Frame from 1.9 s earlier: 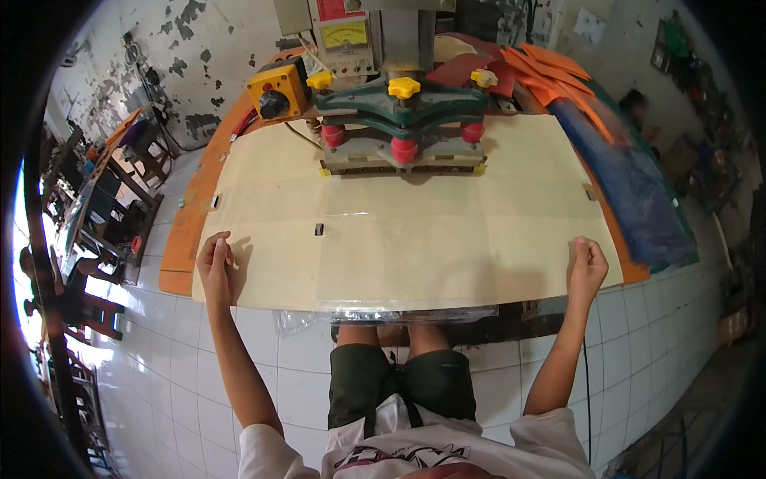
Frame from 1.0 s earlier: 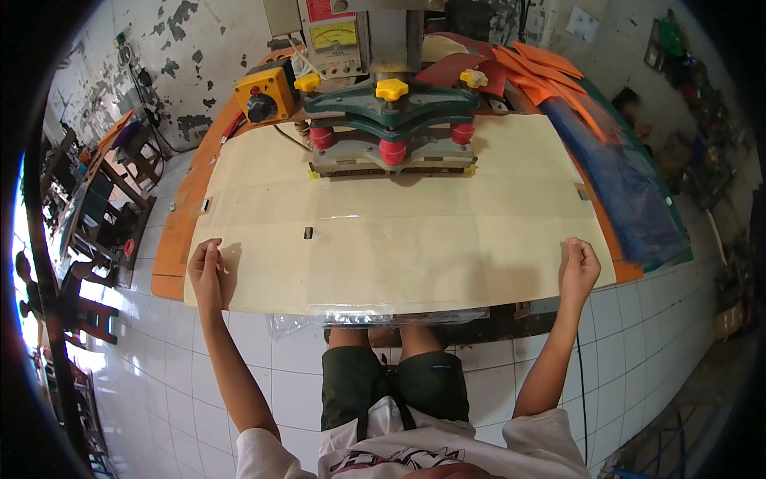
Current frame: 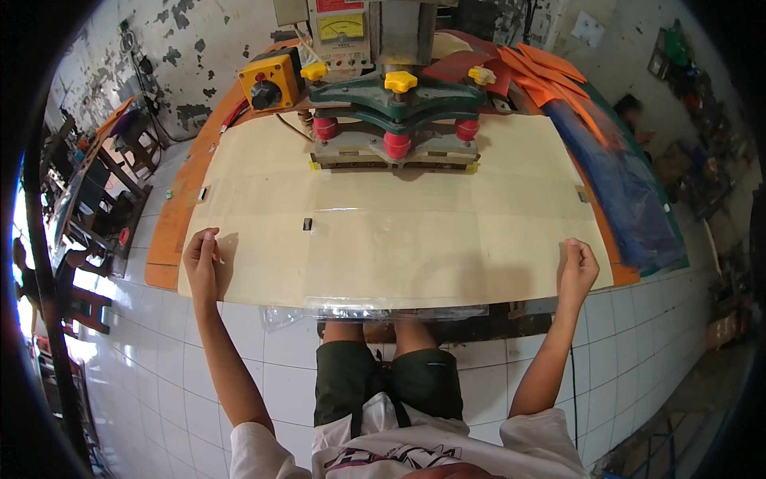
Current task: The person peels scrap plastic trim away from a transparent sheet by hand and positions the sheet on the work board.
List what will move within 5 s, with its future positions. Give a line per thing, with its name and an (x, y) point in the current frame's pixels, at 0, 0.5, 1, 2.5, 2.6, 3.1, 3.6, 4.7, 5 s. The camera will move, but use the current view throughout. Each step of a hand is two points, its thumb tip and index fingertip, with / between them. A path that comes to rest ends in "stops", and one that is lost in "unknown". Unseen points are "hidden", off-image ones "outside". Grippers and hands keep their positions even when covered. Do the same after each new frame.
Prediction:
transparent plastic sheet: (400, 243) (400, 243) (400, 243) (390, 270) (395, 269) (405, 238) (400, 244) (394, 252) (392, 252)
left hand: (209, 232)/(219, 231) (208, 233)/(218, 233) (210, 236)/(219, 236) (220, 252)/(228, 250) (221, 251)/(228, 250) (223, 250)/(229, 250) (240, 249)/(243, 249) (321, 197)/(301, 180) (322, 196)/(304, 183)
right hand: (573, 240)/(567, 243) (573, 238)/(568, 240) (571, 204)/(590, 201) (613, 306)/(609, 286) (622, 294)/(617, 276) (573, 197)/(582, 192) (498, 181)/(498, 170) (474, 208)/(477, 181) (469, 203)/(473, 196)

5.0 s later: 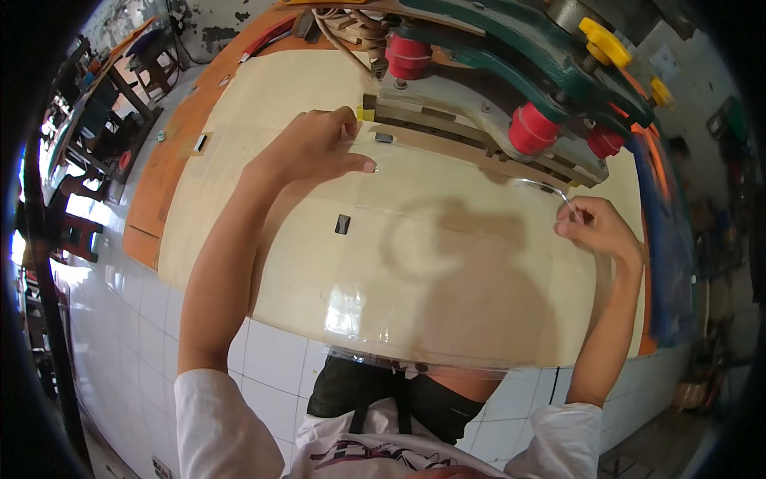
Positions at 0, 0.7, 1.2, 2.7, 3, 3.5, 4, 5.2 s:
transparent plastic sheet: (443, 261) (441, 261) (445, 263) (449, 267) (448, 267) (444, 267) (443, 273) (428, 290)
left hand: (369, 167)/(343, 140) (359, 156)/(357, 154) (357, 162)/(357, 165) (366, 152)/(367, 159) (366, 161)/(369, 166) (365, 165)/(371, 170) (365, 203)/(377, 200) (332, 246)/(341, 250)
right hand: (563, 233)/(567, 223) (600, 244)/(603, 238) (634, 257)/(630, 254) (594, 250)/(589, 236) (573, 237)/(572, 228) (589, 231)/(582, 225) (549, 223)/(550, 202) (500, 248)/(502, 207)

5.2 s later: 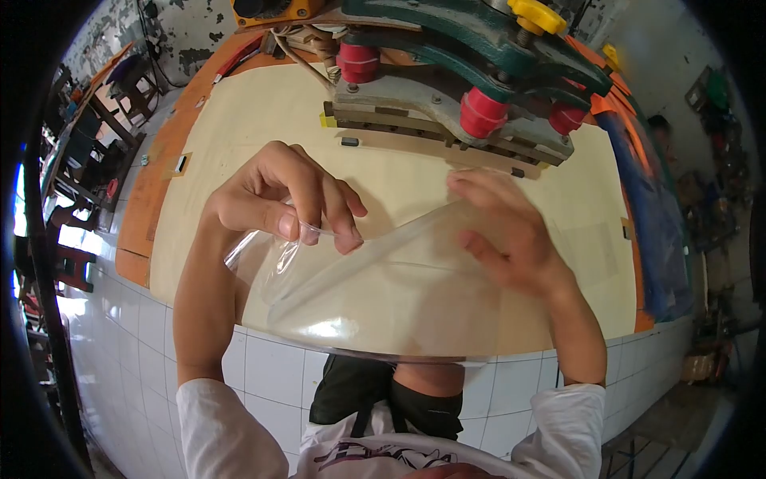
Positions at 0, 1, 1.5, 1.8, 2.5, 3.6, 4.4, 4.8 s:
left hand: (287, 237)/(298, 241) (357, 197)/(357, 199) (357, 174)/(348, 187) (357, 166)/(343, 195) (323, 195)/(356, 187) (334, 221)/(366, 184) (321, 212)/(361, 178) (329, 202)/(356, 182)
right hand: (463, 232)/(458, 190) (505, 206)/(510, 212) (495, 212)/(503, 215) (497, 211)/(504, 213) (498, 210)/(505, 215) (496, 214)/(501, 220) stops

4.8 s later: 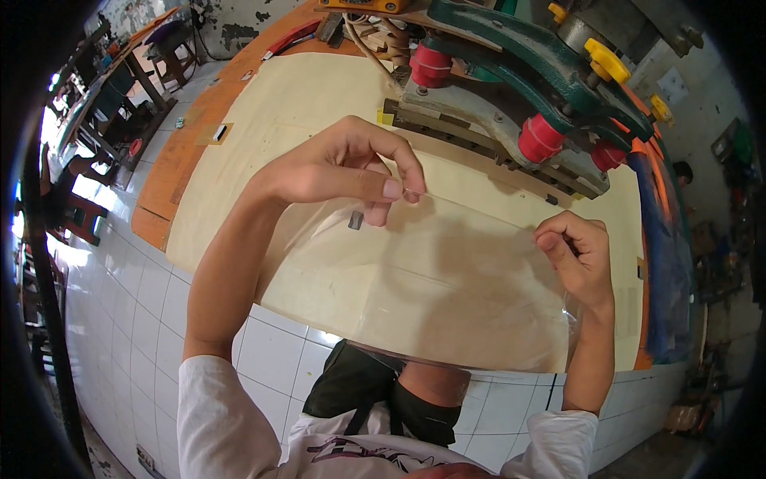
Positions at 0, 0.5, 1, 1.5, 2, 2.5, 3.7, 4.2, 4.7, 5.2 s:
left hand: (395, 197)/(419, 183) (401, 190)/(405, 197) (398, 198)/(407, 201) (397, 201)/(404, 203) (399, 209)/(403, 209) (400, 208)/(403, 209) (398, 204)/(410, 206) (398, 204)/(403, 207) unknown

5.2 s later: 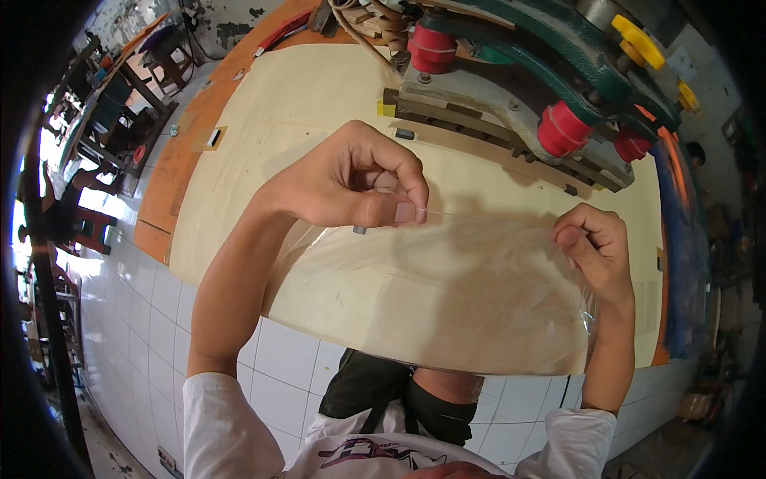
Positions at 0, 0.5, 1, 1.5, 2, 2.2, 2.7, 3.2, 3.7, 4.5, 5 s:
transparent plastic sheet: (445, 287) (446, 285) (448, 282) (449, 282) (449, 283) (449, 283) (449, 284) (450, 285) (449, 285) (447, 284) (458, 296)
left hand: (403, 215)/(417, 215) (404, 213)/(404, 209) (394, 197)/(404, 200) (386, 192)/(407, 196) (404, 194)/(406, 197) (399, 197)/(400, 198) (386, 189)/(408, 195) (396, 195)/(402, 198) (385, 199)/(403, 201) (384, 129)/(383, 155) (406, 224)/(418, 213)

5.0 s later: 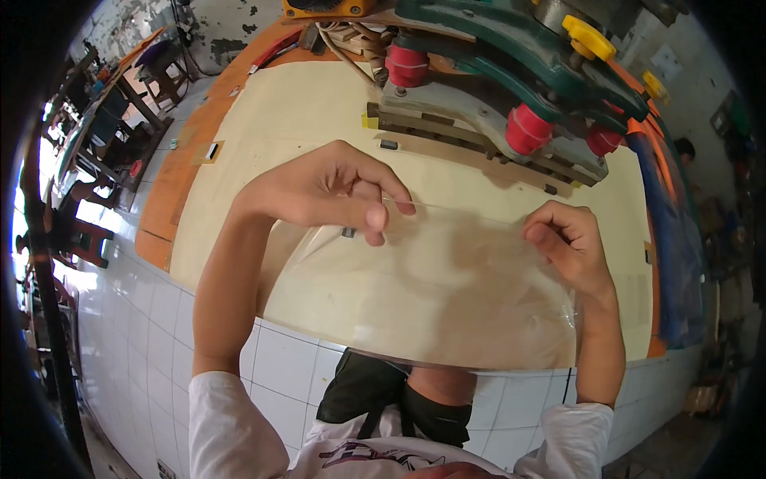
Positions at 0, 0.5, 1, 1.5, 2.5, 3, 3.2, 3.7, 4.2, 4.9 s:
transparent plastic sheet: (436, 285) (437, 288) (430, 296) (409, 294) (413, 289) (415, 290) (416, 289) (410, 289) (410, 289) (403, 288)
left hand: (382, 218)/(397, 211) (393, 213)/(377, 241) (409, 220)/(410, 228) (393, 212)/(386, 215) (383, 199)/(385, 195) (389, 208)/(394, 203) stops
right hand: (531, 230)/(529, 239) (538, 246)/(531, 254) (502, 243)/(504, 228) (451, 200)/(451, 224) (419, 156)/(429, 193) (423, 190)/(422, 190) (421, 198)/(421, 198) (419, 191)/(424, 196) (420, 191)/(425, 196) (415, 173)/(420, 202)

